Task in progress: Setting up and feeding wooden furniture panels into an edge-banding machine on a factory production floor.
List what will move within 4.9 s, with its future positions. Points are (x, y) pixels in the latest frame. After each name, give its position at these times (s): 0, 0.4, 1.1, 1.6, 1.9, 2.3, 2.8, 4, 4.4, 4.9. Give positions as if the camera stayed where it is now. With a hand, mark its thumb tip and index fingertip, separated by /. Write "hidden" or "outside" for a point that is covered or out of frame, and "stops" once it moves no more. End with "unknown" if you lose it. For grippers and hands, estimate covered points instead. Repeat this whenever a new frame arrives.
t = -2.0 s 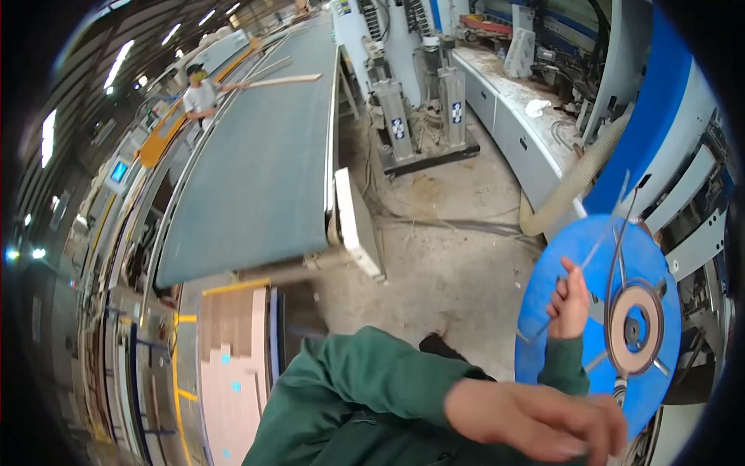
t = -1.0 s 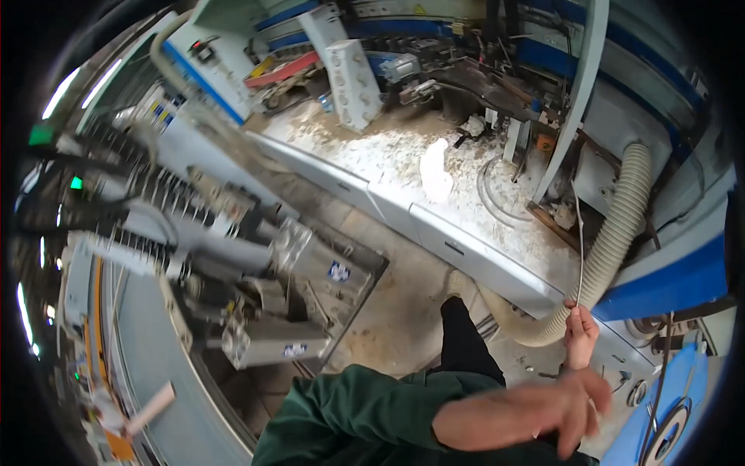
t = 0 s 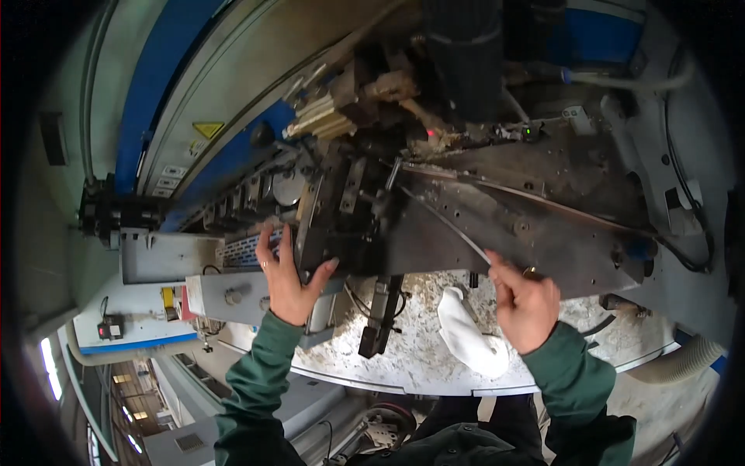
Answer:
thin metal rod: (448, 224) (439, 215) (429, 214) (463, 198) (411, 154) (360, 152) (364, 154) (469, 130) (357, 126) hidden
left hand: (327, 266)/(285, 229) (318, 266)/(285, 234) (317, 263)/(285, 231) (323, 265)/(285, 226) (336, 274)/(286, 224) (335, 282)/(290, 228) (330, 345)/(304, 308) (303, 314)/(304, 289) (311, 304)/(294, 278) (310, 302)/(298, 281)
right hand: (502, 279)/(492, 260) (485, 279)/(475, 248) (455, 268)/(455, 250) (556, 289)/(542, 253) (541, 198)/(485, 157) (441, 157)/(388, 133) (374, 141)/(353, 138) (469, 160)/(478, 142) (363, 123)/(306, 108) (419, 148)/(366, 128)

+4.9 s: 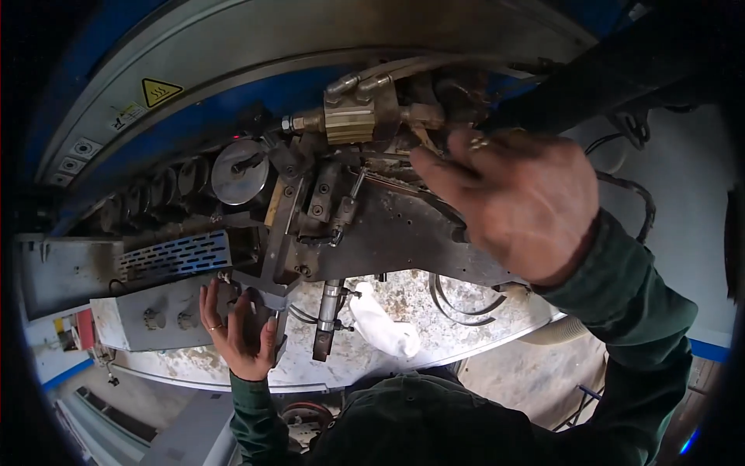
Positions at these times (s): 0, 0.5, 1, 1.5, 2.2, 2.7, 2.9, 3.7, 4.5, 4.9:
thin metal rod: hidden hidden hidden hidden (503, 255) (538, 295) (538, 298) (520, 332) (491, 372) (490, 298)
left hand: (270, 320)/(246, 297) (268, 322)/(244, 299) (274, 327)/(250, 301) (275, 328)/(252, 304) (387, 217)/(376, 193) (363, 186)/(351, 168) (347, 179)/(341, 161) (422, 334)/(437, 315) (371, 314)/(371, 312) (331, 393)/(333, 391)
right hand: (482, 190)/(436, 157) (387, 160)/(384, 158) (457, 138)/(405, 121) unknown

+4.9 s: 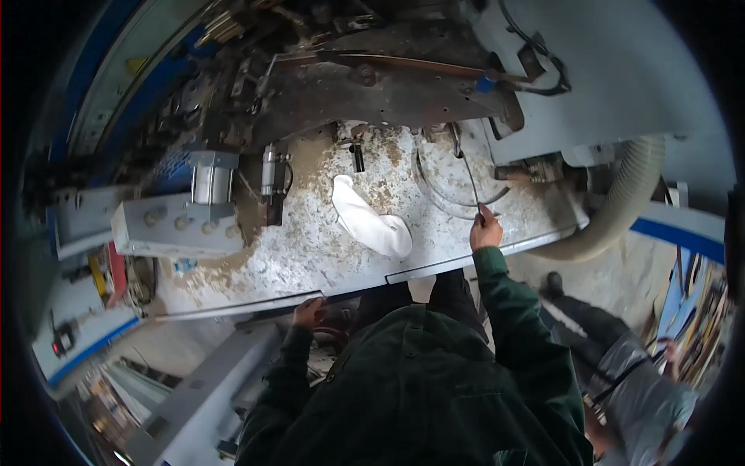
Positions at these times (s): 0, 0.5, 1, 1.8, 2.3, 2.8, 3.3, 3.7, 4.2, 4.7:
thin metal rod: (473, 177) (467, 130) (485, 147) hidden hidden hidden hidden hidden hidden hidden
left hand: (318, 299)/(323, 299) (375, 338)/(375, 337) (396, 260)/(390, 257) (208, 170)/(188, 168) (224, 198)/(208, 181) (227, 206)/(215, 198) (223, 208)/(216, 200) (220, 209)/(214, 197) (204, 245)/(194, 229) (290, 117)/(261, 117)
right hand: (478, 216)/(479, 205) (467, 141)/(474, 124) (518, 309)/(519, 305) (319, 102)/(314, 72) (328, 59)/(333, 50) (338, 55)/(351, 46) (341, 47)/(354, 39) (336, 53)/(355, 45) (329, 50)/(353, 40) (325, 55)/(348, 47)

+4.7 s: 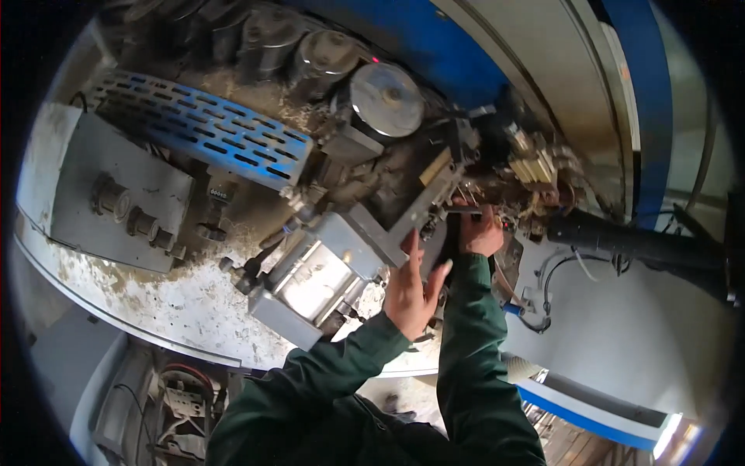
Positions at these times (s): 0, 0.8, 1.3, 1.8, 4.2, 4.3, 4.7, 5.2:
left hand: (443, 270)/(417, 235) (418, 225)/(413, 211) (421, 221)/(413, 206) (411, 214)/(406, 206) (522, 431)/(528, 430) (529, 437)/(534, 436) (552, 419)/(555, 415) (579, 385)/(582, 381)
right hand: (460, 201)/(477, 215) (452, 195)/(469, 205) (420, 195)/(423, 197) (425, 196)/(420, 201) outside outside (477, 460)/(475, 460) (516, 428)/(514, 427)

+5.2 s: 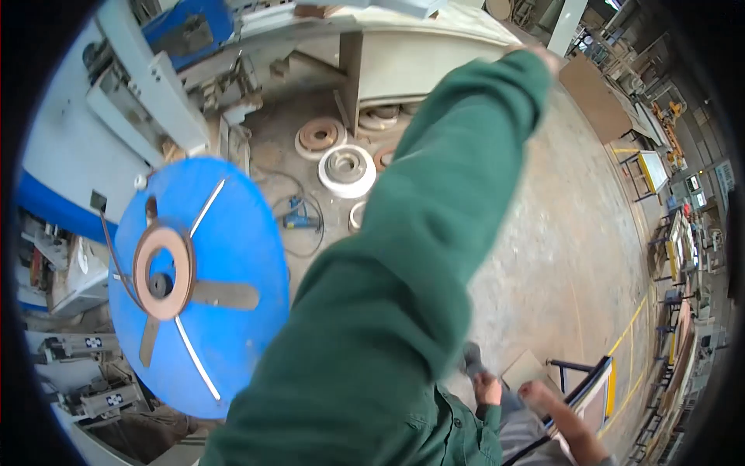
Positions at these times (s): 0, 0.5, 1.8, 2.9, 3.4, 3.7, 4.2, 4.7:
left hand: (537, 89)/(529, 73) (485, 11)/(472, 4) (508, 45)/(501, 38) outside/(460, 1) (381, 1)/(374, 10) (382, 5)/(374, 17) outside outside
right hand: (501, 385)/(501, 385) (557, 242)/(559, 248) (529, 53)/(528, 53) (396, 4)/(396, 6) (356, 6)/(358, 6) outside outside outside

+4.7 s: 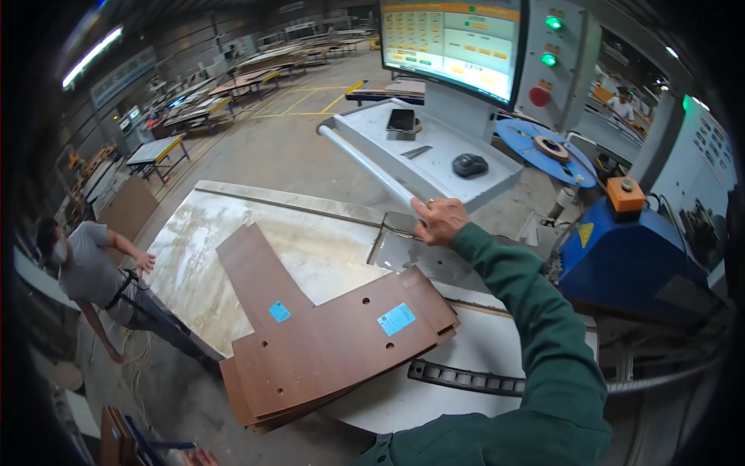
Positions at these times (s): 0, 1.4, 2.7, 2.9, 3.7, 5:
black computer mouse: (469, 164) (529, 158) (529, 160) stops
brown drilled wooden panel with blue label: (338, 346) (338, 346) (338, 346) (338, 340) (335, 360) (541, 407)
left hand: (184, 455)/(182, 448) (295, 402)/(274, 393) (289, 408)/(268, 397) (253, 403)/(235, 396) (268, 402)/(260, 387) (497, 351)/(494, 355)
right hand: (424, 222)/(420, 203) (521, 163)/(537, 153) (534, 151)/(548, 142) (524, 186)/(522, 183) (463, 331)/(460, 331) outside

